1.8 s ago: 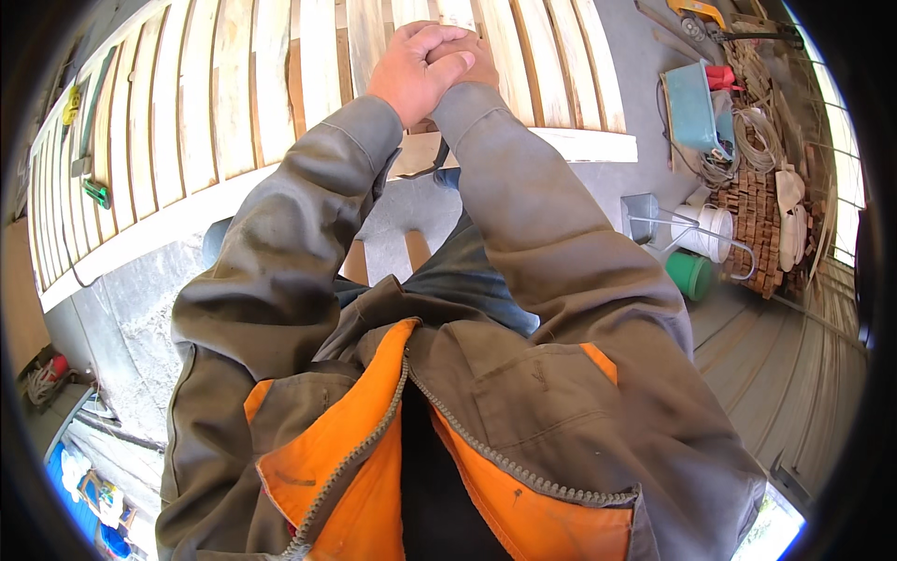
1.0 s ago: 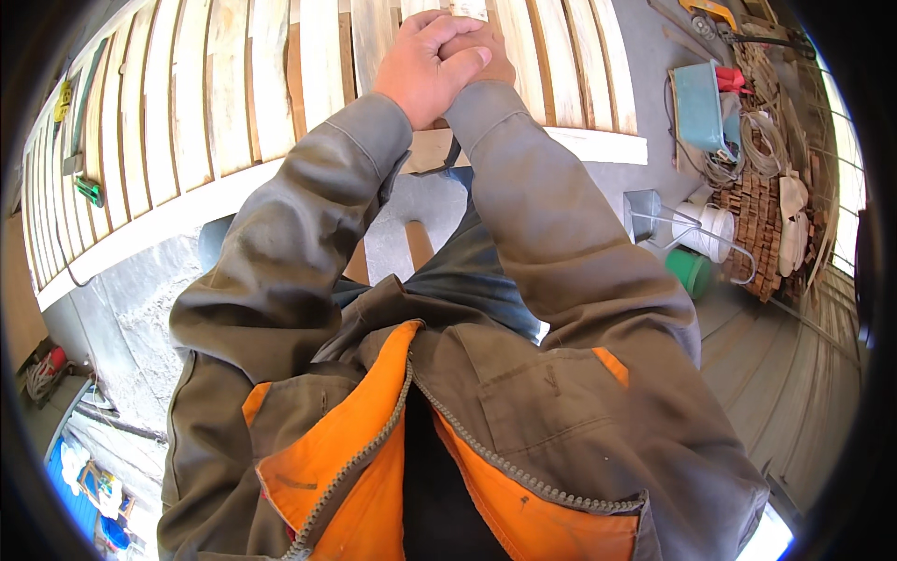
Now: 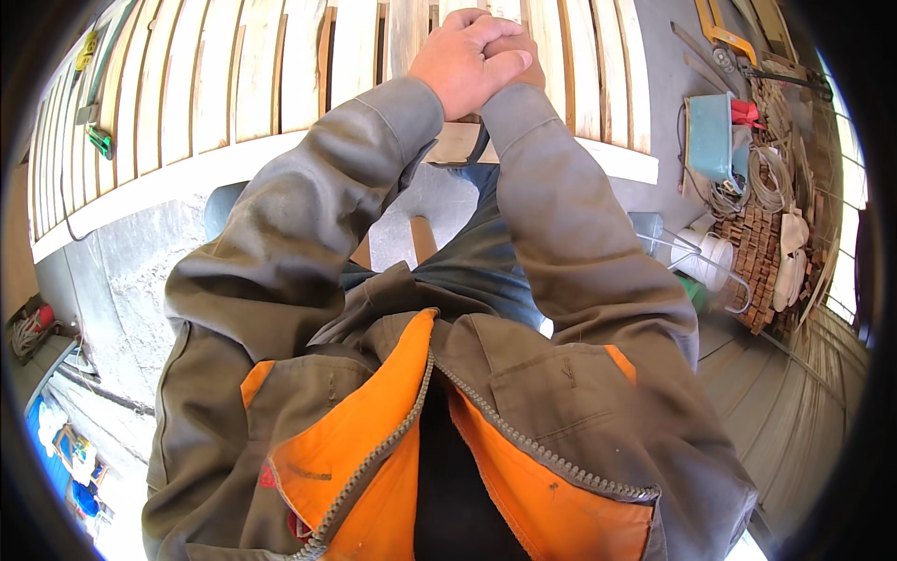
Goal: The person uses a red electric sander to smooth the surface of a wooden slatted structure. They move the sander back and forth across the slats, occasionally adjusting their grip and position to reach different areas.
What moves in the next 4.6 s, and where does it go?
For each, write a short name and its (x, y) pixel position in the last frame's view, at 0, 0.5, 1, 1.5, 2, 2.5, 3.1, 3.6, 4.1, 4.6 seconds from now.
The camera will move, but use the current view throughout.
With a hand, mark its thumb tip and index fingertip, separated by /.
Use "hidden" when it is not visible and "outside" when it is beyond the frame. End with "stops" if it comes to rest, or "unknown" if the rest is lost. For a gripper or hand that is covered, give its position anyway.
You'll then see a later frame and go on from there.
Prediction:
red electric sander: hidden hidden hidden hidden hidden hidden hidden hidden (465, 75) (465, 23)
left hand: (522, 60)/(518, 29) (525, 71)/(520, 36) (539, 83)/(533, 48) (527, 62)/(525, 31) (521, 74)/(521, 36) (502, 77)/(503, 43) (497, 73)/(497, 39) (499, 69)/(498, 37) (508, 44)/(507, 16) outside
right hand: (453, 67)/(468, 39) (451, 70)/(462, 47) (451, 67)/(461, 46) (446, 64)/(457, 45) (456, 61)/(472, 45) (438, 66)/(456, 48) (431, 72)/(454, 44) (435, 66)/(459, 42) (440, 46)/(467, 22) (447, 2)/outside

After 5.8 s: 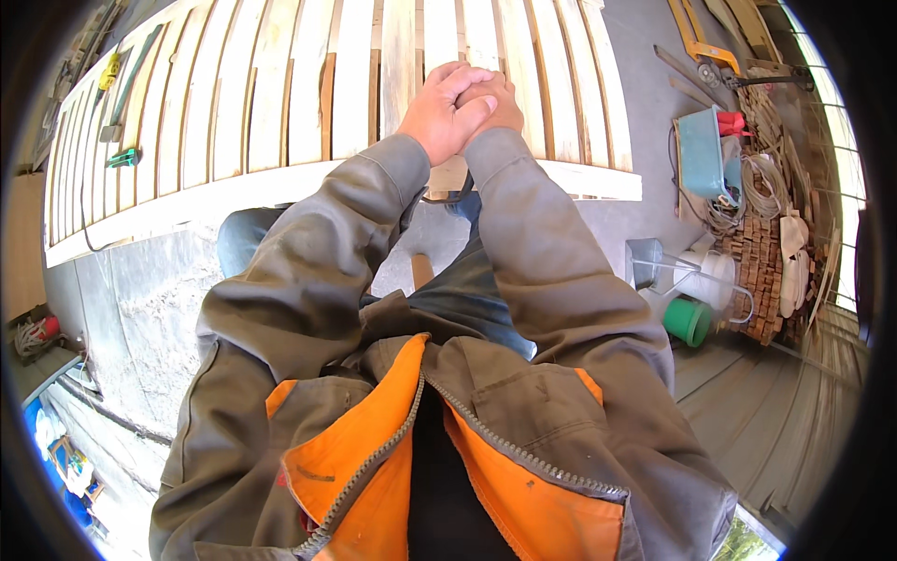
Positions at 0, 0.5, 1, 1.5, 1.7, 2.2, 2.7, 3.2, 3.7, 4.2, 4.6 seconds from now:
red electric sander: (462, 129) (454, 110) (451, 82) (448, 59) (449, 51) (450, 57) (448, 80) (453, 104) (453, 126) stops
left hand: (490, 104)/(487, 77) (477, 80)/(480, 59) (474, 48)/(479, 31) (471, 20)/(472, 8) (471, 9)/outside (471, 19)/(472, 6) (470, 45)/(472, 27) (472, 71)/(475, 51) (475, 98)/(477, 76) (472, 99)/(477, 75) (472, 93)/(477, 68)
right hand: (441, 116)/(457, 86) (434, 98)/(454, 73) (434, 79)/(454, 52) (430, 35)/(451, 20) (431, 25)/(451, 12) (434, 42)/(454, 23) (433, 69)/(453, 45) (431, 94)/(449, 68) (437, 107)/(453, 90) (439, 113)/(453, 91) (438, 101)/(453, 87)

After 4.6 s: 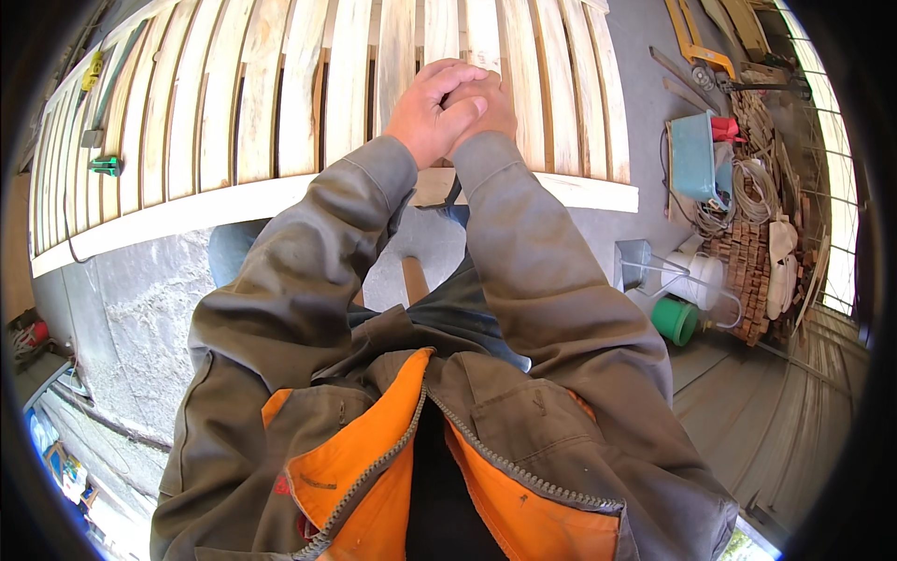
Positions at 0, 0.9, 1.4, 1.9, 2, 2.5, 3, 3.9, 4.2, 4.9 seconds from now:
red electric sander: (453, 129) (450, 83) (447, 50) (447, 52) (454, 64) (458, 124) (455, 143) (446, 84) (446, 59) (446, 17)
left hand: (476, 104)/(481, 77) (476, 48)/(481, 30) (471, 7)/outside (470, 10)/outside (476, 24)/(480, 12) (479, 93)/(484, 71) (474, 120)/(477, 91) (460, 55)/(469, 32) (460, 27)/(468, 7) outside
right hand: (437, 109)/(453, 93) (433, 80)/(456, 49) (430, 17)/(446, 7) (441, 34)/(456, 16) (443, 47)/(460, 27) (439, 115)/(461, 83) (442, 121)/(455, 104) (440, 67)/(452, 55) (439, 48)/(452, 34) outside

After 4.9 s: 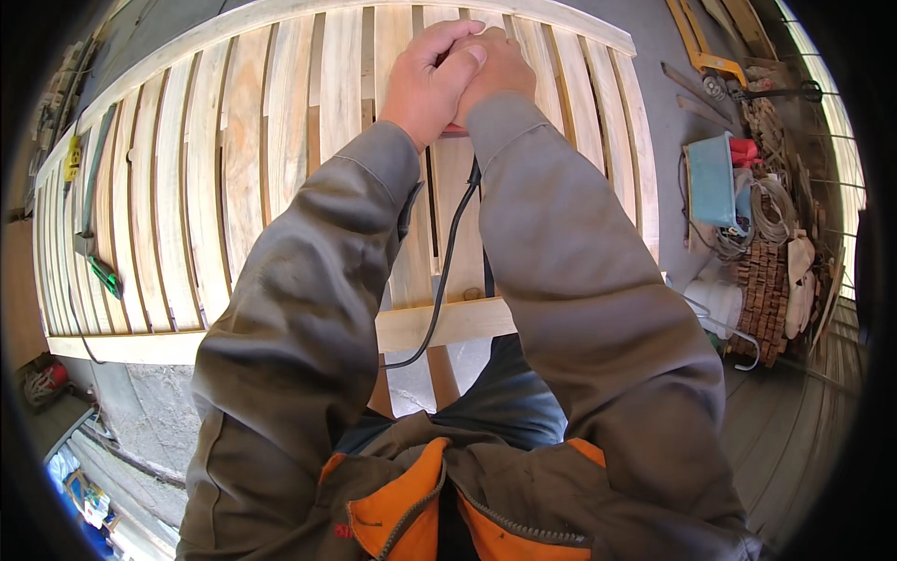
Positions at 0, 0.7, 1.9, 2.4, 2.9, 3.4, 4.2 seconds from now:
red electric sander: (455, 104) (449, 43) (461, 147) (468, 218) (470, 273) (465, 196) (454, 92)
left hand: (472, 51)/(478, 31) outside (477, 102)/(481, 75) (482, 185)/(487, 151) (487, 249)/(490, 213) (477, 162)/(481, 129) (465, 37)/(472, 23)
right hand: (444, 74)/(453, 60) outside (455, 118)/(462, 102) (462, 188)/(469, 170) (460, 242)/(472, 217) (453, 169)/(465, 152) (445, 64)/(453, 51)

